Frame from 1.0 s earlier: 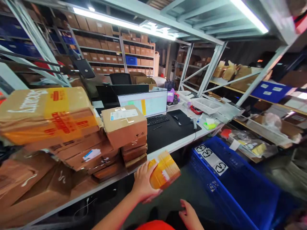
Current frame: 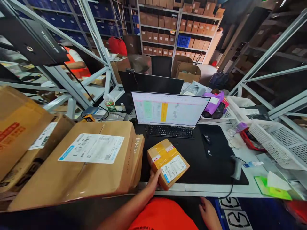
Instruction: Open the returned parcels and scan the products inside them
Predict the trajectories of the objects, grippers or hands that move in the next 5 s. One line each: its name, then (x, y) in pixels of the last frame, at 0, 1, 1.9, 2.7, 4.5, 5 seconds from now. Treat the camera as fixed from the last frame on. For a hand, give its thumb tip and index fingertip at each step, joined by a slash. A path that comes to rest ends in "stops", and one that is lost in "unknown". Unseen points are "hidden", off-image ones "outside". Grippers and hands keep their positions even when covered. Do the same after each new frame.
small cardboard parcel with yellow tape: (167, 164) (171, 164) (174, 164) (179, 169) (180, 171) (180, 167)
gray handheld barcode scanner: (237, 166) (237, 166) (237, 166) (237, 166) (237, 166) (222, 163)
left hand: (160, 167)/(156, 166) (161, 173)/(146, 178) (158, 167)/(153, 172) (165, 180)/(162, 190) (173, 188)/(166, 196) (174, 186)/(167, 194)
right hand: (199, 205)/(197, 198) (204, 139)/(206, 133) (204, 138)/(205, 134) (205, 137)/(207, 132) (211, 146)/(217, 140) unknown

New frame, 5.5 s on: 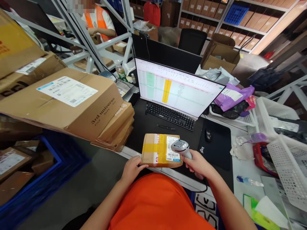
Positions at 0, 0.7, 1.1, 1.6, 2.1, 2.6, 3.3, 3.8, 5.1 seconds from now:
small cardboard parcel with yellow tape: (161, 151) (163, 149) (162, 148) (161, 145) (161, 147) (166, 146) (150, 151) (155, 147) (158, 149)
gray handheld barcode scanner: (183, 149) (220, 161) (221, 162) stops
slim black utility knife: (166, 128) (166, 128) (166, 128) (166, 128) (166, 128) (166, 128) (166, 128) (173, 136) (167, 151)
left hand: (148, 163)/(139, 167) (149, 152)/(143, 157) (146, 151)/(144, 158) (135, 160)/(142, 148) (144, 159)/(148, 150) (153, 160)/(155, 153) (134, 156)/(136, 151) (144, 144)/(145, 141) (142, 157)/(150, 153)
right hand: (182, 157)/(183, 158) (213, 157)/(215, 160) unknown

